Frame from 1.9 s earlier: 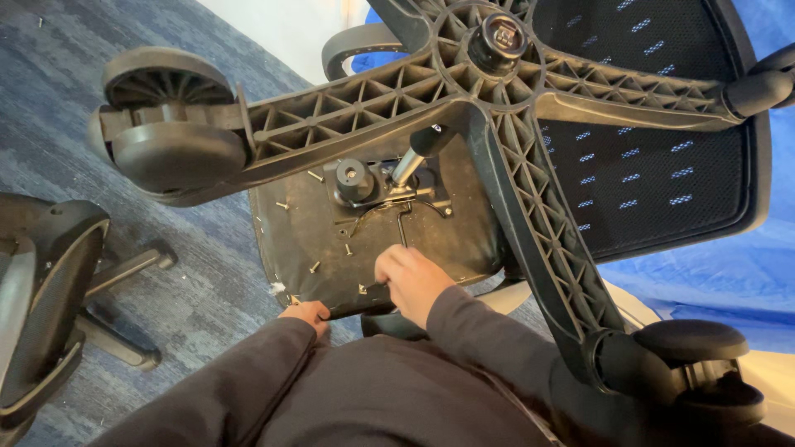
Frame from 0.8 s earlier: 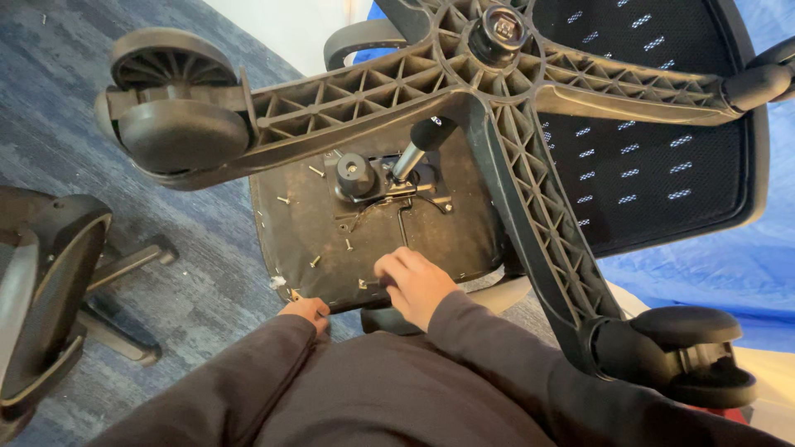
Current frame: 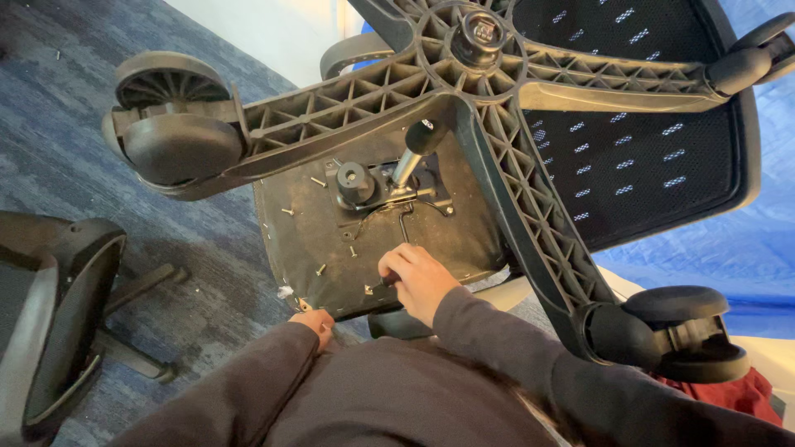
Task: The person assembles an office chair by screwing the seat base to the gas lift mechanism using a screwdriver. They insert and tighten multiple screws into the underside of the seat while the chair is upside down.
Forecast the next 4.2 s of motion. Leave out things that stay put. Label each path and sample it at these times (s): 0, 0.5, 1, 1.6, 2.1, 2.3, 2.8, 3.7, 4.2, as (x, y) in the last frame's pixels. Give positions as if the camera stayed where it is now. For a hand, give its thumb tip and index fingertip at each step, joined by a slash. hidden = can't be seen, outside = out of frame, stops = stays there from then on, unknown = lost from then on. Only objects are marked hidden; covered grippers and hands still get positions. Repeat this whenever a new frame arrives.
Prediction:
small black-handled screwdriver: (389, 281) (379, 288) (383, 281) (374, 285) (369, 288) (372, 289) hidden hidden hidden
silver screw: (369, 289) (369, 289) (369, 289) (369, 289) (369, 289) (338, 278) (344, 281) (341, 285) hidden
left hand: (327, 331)/(329, 323) (327, 331)/(328, 323) (321, 324)/(324, 316) (314, 318)/(319, 310) (327, 296)/(341, 285) (337, 291)/(355, 278) (347, 291)/(352, 286) (348, 299)/(354, 282) (352, 292)/(341, 286)
right hand: (394, 285)/(384, 272) (394, 294)/(372, 284) (385, 291)/(381, 277) (371, 300)/(380, 276) (376, 299)/(373, 288) (381, 296)/(376, 285) stops

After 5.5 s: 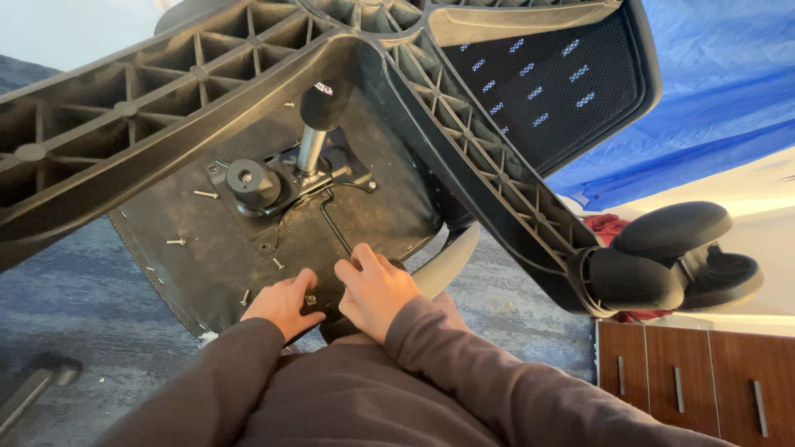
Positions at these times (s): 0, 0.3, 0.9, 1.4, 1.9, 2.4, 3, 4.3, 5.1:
left hand: (320, 314)/(309, 287) (316, 313)/(314, 283) (307, 294)/(310, 290) (318, 301)/(316, 292) (317, 300)/(300, 294) (313, 298)/(316, 290) (316, 305)/(313, 291) (315, 294)/(314, 287) (317, 297)/(300, 290)

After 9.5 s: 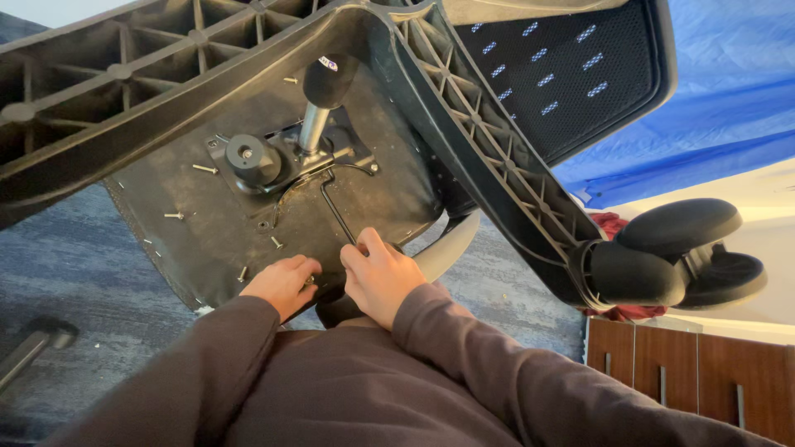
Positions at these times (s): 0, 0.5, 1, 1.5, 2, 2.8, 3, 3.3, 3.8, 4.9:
black five-star chair base with casters: (385, 6) (385, 6) (385, 6) (385, 6) (385, 6) (385, 6) (385, 6) outside outside outside
small black-handled screwdriver: hidden hidden hidden hidden hidden (362, 275) (398, 257) (401, 258) (405, 260) (391, 247)
left hand: (317, 287)/(317, 272) (312, 283)/(310, 275) (315, 287)/(313, 271) (315, 285)/(310, 277) (318, 269)/(299, 272) (303, 279)/(297, 273) (356, 253)/(364, 254) (449, 224)/(512, 233) (334, 282)/(388, 278) (352, 303)/(336, 264)
right hand: (348, 273)/(350, 265) (349, 273)/(350, 264) (349, 276)/(348, 264) (347, 277)/(347, 268) (348, 278)/(350, 267) (371, 275)/(368, 267) (400, 262)/(401, 254) (410, 268)/(410, 260) (401, 264)/(403, 256) (395, 254)/(389, 241)

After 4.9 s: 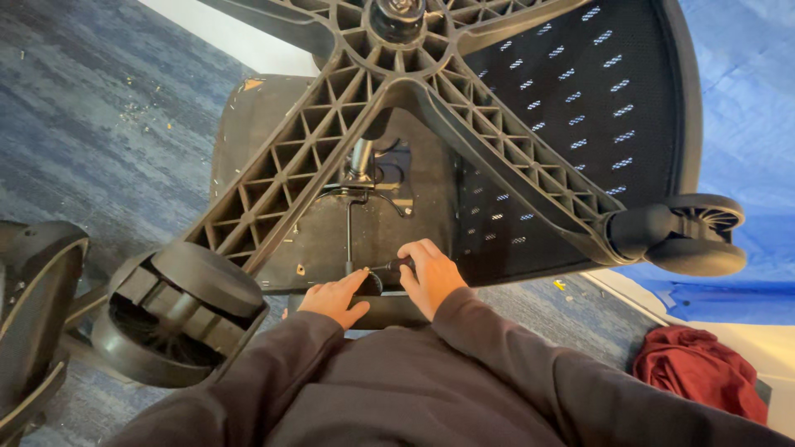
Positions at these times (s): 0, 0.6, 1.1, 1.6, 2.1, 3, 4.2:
small black-handled screwdriver: (402, 263) (386, 265) stops
left hand: (365, 307)/(363, 269) (360, 309)/(336, 268) (363, 310)/(341, 297) stops
right hand: (404, 270)/(403, 257) (391, 276)/(387, 257) (401, 270)/(381, 261) (398, 262)/(401, 247) (396, 271)/(381, 262) (384, 260)/(390, 243) (384, 263)/(383, 253)

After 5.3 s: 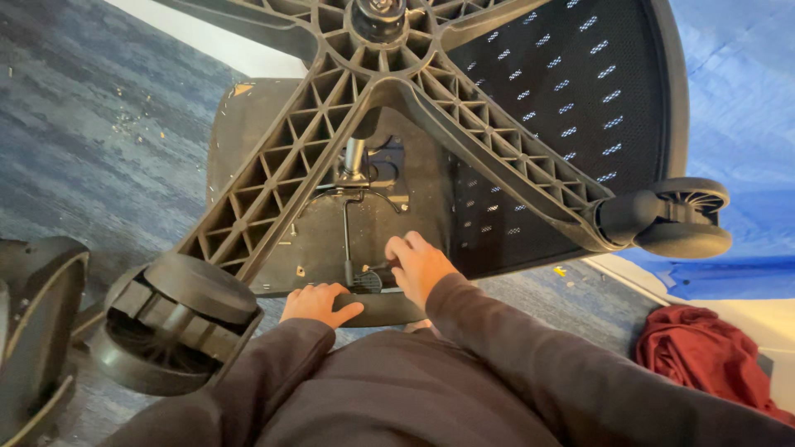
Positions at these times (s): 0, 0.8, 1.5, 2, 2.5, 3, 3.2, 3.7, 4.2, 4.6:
right hand: (393, 268)/(389, 255) (387, 264)/(372, 256) (393, 265)/(389, 255) (396, 271)/(377, 264) (386, 279)/(383, 261) (384, 257)/(391, 242) (384, 264)/(377, 256) (393, 263)/(375, 249) (386, 262)/(385, 245) (389, 263)/(386, 240)

